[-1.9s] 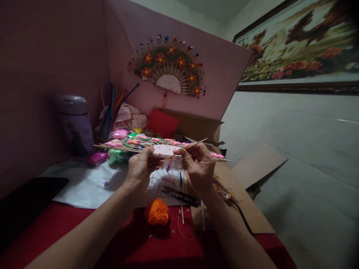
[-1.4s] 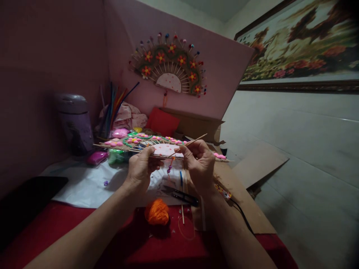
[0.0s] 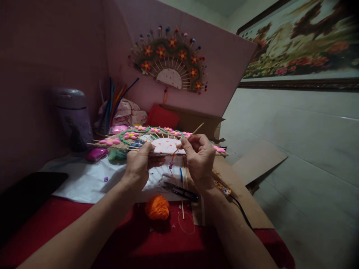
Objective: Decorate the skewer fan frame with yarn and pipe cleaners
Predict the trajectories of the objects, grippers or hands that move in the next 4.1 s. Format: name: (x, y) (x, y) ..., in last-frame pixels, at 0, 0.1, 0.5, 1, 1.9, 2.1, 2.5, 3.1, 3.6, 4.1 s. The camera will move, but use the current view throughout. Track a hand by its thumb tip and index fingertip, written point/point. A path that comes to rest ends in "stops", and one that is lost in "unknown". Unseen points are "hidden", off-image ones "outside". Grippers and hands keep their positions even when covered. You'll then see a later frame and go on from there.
wooden skewer: (188, 139) (187, 138) (194, 138) (181, 142) (177, 136) (186, 128) (178, 135) (197, 128) (179, 136) (236, 125)
right hand: (183, 139)/(186, 142) (182, 138)/(186, 141) (189, 138)/(193, 141) (177, 142)/(180, 145) (176, 133)/(178, 135) (183, 128)/(186, 131) (175, 134)/(177, 138) (190, 128)/(194, 132) (175, 137)/(177, 140) (232, 122)/(232, 128)

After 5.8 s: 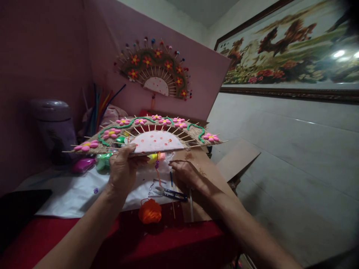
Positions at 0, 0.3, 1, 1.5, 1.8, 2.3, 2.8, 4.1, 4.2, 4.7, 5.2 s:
skewer fan with pink flowers: (155, 133) (155, 135) (155, 138) (159, 143) (158, 144) (157, 144) (158, 144) (158, 143) (158, 143) (157, 144) (156, 139)
dark thread snips: (172, 194) (172, 194) (184, 190) (177, 169) (174, 166) (174, 167) (170, 166) (168, 165) (168, 165) (172, 172) (173, 175)
left hand: (137, 146)/(140, 144) (138, 146)/(140, 146) (138, 149)/(140, 148) (141, 152)/(144, 151) (142, 153)/(146, 153) (141, 152)/(144, 152) (141, 152)/(145, 153) (141, 153)/(145, 153) (141, 153)/(145, 153) (141, 153)/(144, 153) (141, 147)/(145, 147)

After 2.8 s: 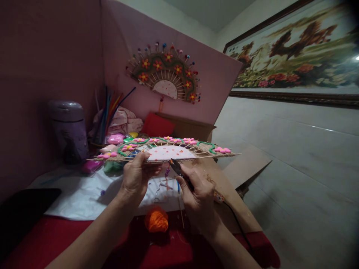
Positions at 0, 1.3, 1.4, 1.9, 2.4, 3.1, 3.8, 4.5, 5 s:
skewer fan with pink flowers: (167, 147) (167, 147) (167, 147) (166, 147) (166, 142) (166, 142) (164, 140) (162, 148) (163, 148)
wooden skewer: (167, 186) (167, 186) (167, 186) (167, 186) hidden hidden hidden (178, 166) (179, 163)
dark thread snips: (182, 173) (180, 172) (181, 172) (186, 180) (183, 182) (163, 187) stops
left hand: (150, 156)/(153, 156) (150, 157)/(154, 156) (149, 157)/(153, 156) (150, 156)/(153, 156) (151, 150)/(155, 151) (149, 149)/(154, 149) (145, 148)/(150, 150) (149, 153)/(152, 155) (149, 153)/(153, 155)
right hand: (182, 178)/(178, 166) (182, 177)/(180, 168) (182, 176)/(181, 170) (182, 185)/(184, 175) (186, 185)/(183, 180) (180, 176)/(178, 177) (185, 169)/(180, 173) (190, 172)/(178, 167) (191, 169)/(180, 165)

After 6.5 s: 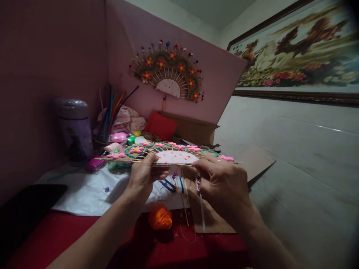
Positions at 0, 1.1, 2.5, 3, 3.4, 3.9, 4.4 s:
skewer fan with pink flowers: (173, 152) (175, 155) (175, 157) (177, 157) (176, 157) (178, 158) (178, 160)
wooden skewer: (192, 166) (208, 159) (195, 171) (190, 170) (185, 170) (189, 174) (192, 176)
left hand: (158, 158)/(161, 159) (159, 160)/(162, 162) (162, 162)/(165, 163) (160, 161)/(163, 162) (160, 161)/(164, 162) (163, 163)/(166, 164) (165, 165)/(167, 166)
right hand: (199, 170)/(194, 171) (215, 167)/(205, 164) (208, 173)/(204, 179) (198, 176)/(192, 173) (193, 178)/(189, 177) (199, 180)/(195, 182) (203, 181)/(199, 184)

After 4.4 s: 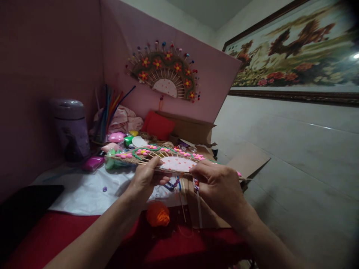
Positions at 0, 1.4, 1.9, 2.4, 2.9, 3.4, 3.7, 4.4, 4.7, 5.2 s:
skewer fan with pink flowers: (175, 158) (178, 156) (177, 157) (176, 146) (178, 126) (182, 125) (176, 127) (178, 130) (180, 137) (181, 140)
wooden skewer: (188, 173) (194, 171) (193, 172) (214, 184) (183, 192) (183, 196) stops
left hand: (162, 163)/(164, 164) (160, 159)/(159, 161) (160, 161)/(160, 162) (159, 154)/(161, 156) (161, 147)/(166, 147) (163, 149)/(169, 142) (181, 166)/(185, 157) (183, 173)/(182, 170) (185, 175)/(186, 169) (179, 174)/(181, 171)
right hand: (199, 177)/(195, 181) (201, 179)/(195, 175) (203, 179)/(197, 179) (225, 188)/(217, 187) (189, 184)/(183, 184) (194, 155)/(190, 158) (188, 154)/(188, 149) (190, 152)/(188, 153) (191, 153)/(188, 153) (191, 155)/(189, 154)

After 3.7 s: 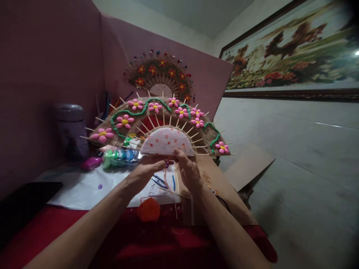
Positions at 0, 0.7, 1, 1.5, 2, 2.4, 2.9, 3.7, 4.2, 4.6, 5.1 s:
skewer fan with pink flowers: (165, 126) (169, 129) (172, 136) (172, 139) stops
left hand: (168, 161)/(173, 154) (173, 170)/(173, 167) (174, 171)/(176, 166) (171, 171)/(172, 169) (175, 178)/(178, 169) (174, 173)/(174, 168) (174, 172)/(173, 168) (173, 171)/(175, 167) (171, 172)/(174, 172) (174, 171)/(173, 172) (174, 172)/(173, 171)
right hand: (177, 150)/(177, 146) (180, 149)/(179, 151) (183, 151)/(180, 151) (183, 153)/(181, 152) (182, 154)/(177, 153) (183, 154)/(175, 154) (182, 154)/(176, 154) stops

